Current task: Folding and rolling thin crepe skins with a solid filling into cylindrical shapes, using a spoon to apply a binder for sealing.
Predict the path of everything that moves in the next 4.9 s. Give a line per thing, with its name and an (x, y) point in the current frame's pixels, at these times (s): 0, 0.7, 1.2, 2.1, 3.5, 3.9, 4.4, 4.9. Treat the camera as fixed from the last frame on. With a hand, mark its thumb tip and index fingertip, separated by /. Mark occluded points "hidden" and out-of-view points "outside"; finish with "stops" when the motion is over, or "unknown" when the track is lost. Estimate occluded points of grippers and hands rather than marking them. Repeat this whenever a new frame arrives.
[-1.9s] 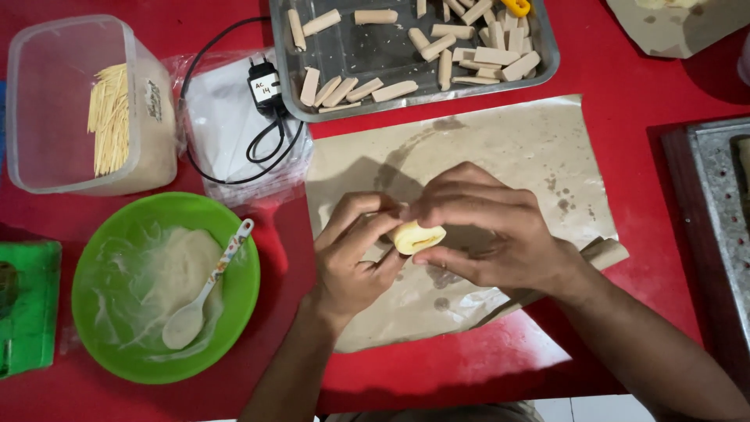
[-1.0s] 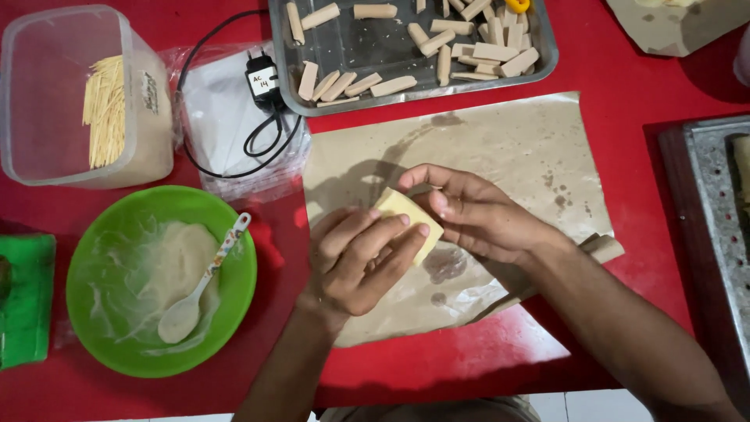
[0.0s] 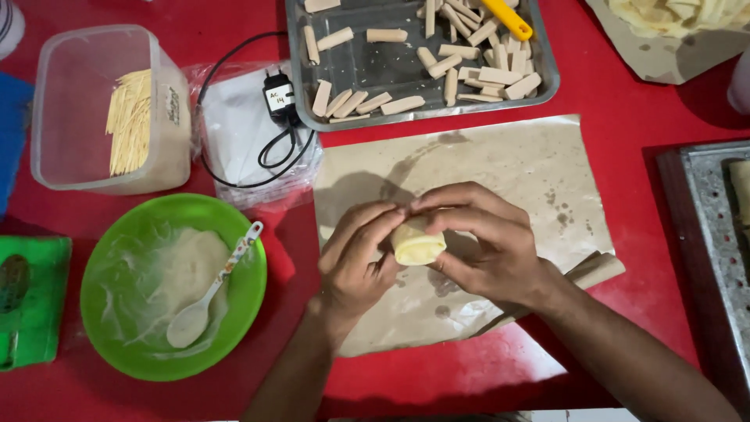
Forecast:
pale yellow rolled crepe: (417, 241) (413, 205) (409, 207) (418, 206) (411, 202) (408, 202) (400, 202) (409, 194)
left hand: (411, 229)/(402, 209) (400, 222)/(390, 195) (408, 223)/(390, 195) (415, 218)/(397, 194) (411, 217)/(402, 200) (405, 211)/(400, 199) (397, 205)/(396, 193) (380, 194)/(382, 180)
right hand: (413, 251)/(424, 225) (422, 216)/(423, 183) (415, 217)/(413, 192) (412, 228)/(411, 199) (420, 214)/(429, 161) (418, 220)/(420, 173) (420, 220)/(415, 181) (426, 192)/(420, 175)

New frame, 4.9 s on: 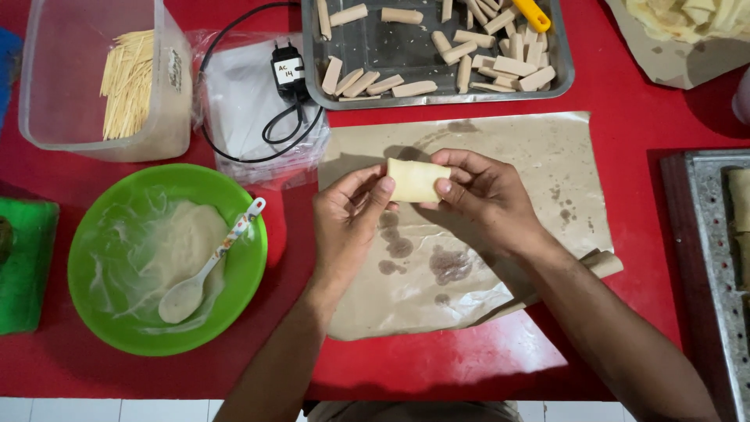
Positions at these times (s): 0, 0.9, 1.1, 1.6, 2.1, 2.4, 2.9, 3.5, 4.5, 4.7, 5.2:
pale yellow rolled crepe: (417, 181) (429, 175) (429, 174) (426, 173) (398, 181) (402, 185) (400, 185) (401, 185) stops
left hand: (388, 179)/(389, 165) (404, 190)/(390, 184) (402, 187)/(393, 183) (399, 191)/(373, 164) (399, 190)/(392, 172) (406, 196)/(398, 176) (405, 196)/(397, 176) (404, 196)/(397, 180) (406, 195)/(399, 181) (407, 196)/(400, 183) (414, 206)/(398, 183)
right hand: (435, 179)/(429, 163) (452, 172)/(440, 155) (452, 174)/(441, 156) (441, 199)/(446, 153) (428, 206)/(458, 174) (432, 194)/(469, 172) (435, 191)/(469, 170) (431, 195)/(463, 172) (437, 192)/(462, 175) (440, 190)/(458, 172) (440, 188)/(461, 167)

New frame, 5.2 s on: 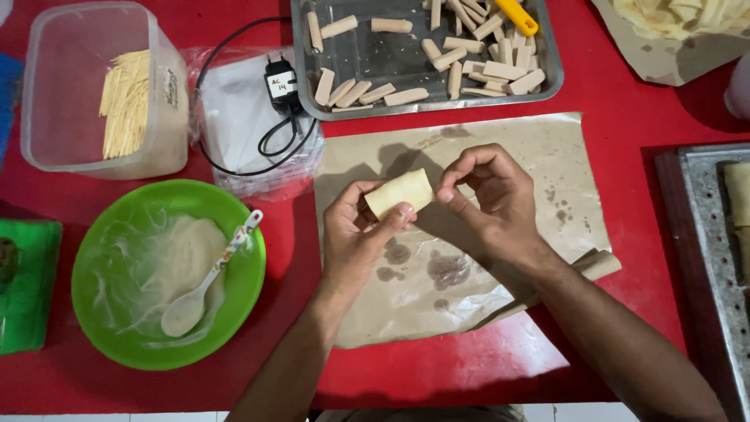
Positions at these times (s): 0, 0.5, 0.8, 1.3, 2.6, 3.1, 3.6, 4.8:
pale yellow rolled crepe: (400, 195) (416, 195) (423, 186) (427, 188) (429, 187) (432, 184) (424, 194) (408, 191)
left hand: (409, 210)/(393, 188) (424, 217)/(390, 177) (408, 205)/(381, 190) (403, 208)/(395, 204) (399, 206)/(392, 198) (404, 201)/(389, 190) (415, 207)/(402, 183) (412, 205)/(400, 181)
right hand: (435, 192)/(455, 170) (425, 206)/(429, 176) (436, 194)/(438, 172) (442, 197)/(439, 177) (445, 191)/(443, 170) (448, 182)/(446, 162) (436, 193)/(438, 167) (439, 199)/(429, 168)

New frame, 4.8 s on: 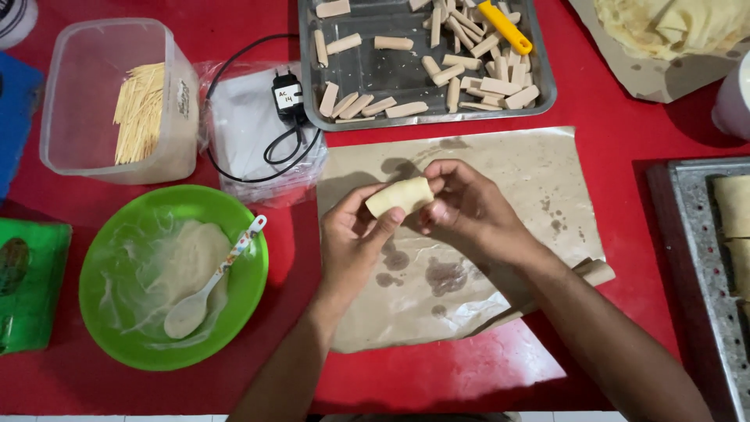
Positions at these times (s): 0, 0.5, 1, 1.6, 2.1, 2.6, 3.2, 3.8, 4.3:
pale yellow rolled crepe: (400, 198) (421, 204) (414, 202) (413, 198) (413, 197) (416, 215) (435, 199) (423, 202) (418, 206)
left hand: (402, 211)/(392, 189) (413, 222)/(390, 173) (405, 211)/(398, 185) (387, 196)/(385, 195) (396, 200)/(380, 179) (399, 206)/(403, 212) (424, 228)/(405, 193) (408, 213)/(404, 199) (411, 214)/(408, 198)
right hand: (429, 205)/(421, 176) (434, 201)/(424, 177) (426, 204)/(423, 184) (434, 194)/(435, 178) (435, 189)/(434, 183) (427, 227)/(420, 184) (428, 205)/(431, 182) (422, 214)/(416, 193) (416, 218)/(412, 200)

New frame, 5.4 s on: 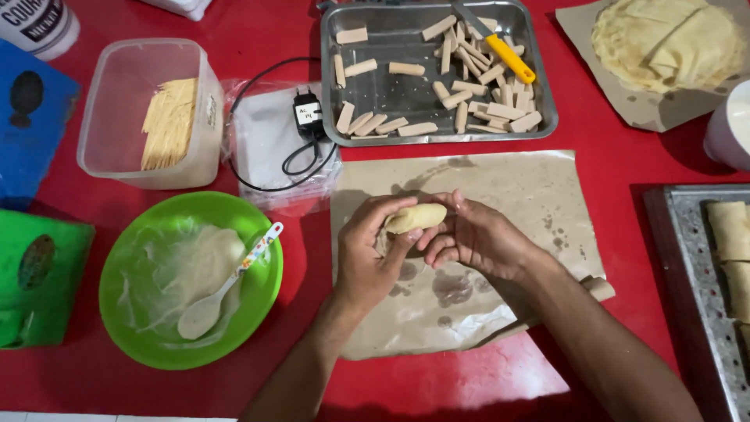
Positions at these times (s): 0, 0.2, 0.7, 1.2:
pale yellow rolled crepe: (416, 218) (425, 223) (429, 199) (429, 200)
left hand: (420, 227)/(413, 198) (415, 229)/(423, 207) (402, 221)/(393, 201) (409, 218)/(400, 209)
right hand: (455, 190)/(414, 202) (446, 206)/(423, 198) (434, 215)/(446, 177) (437, 216)/(446, 184)

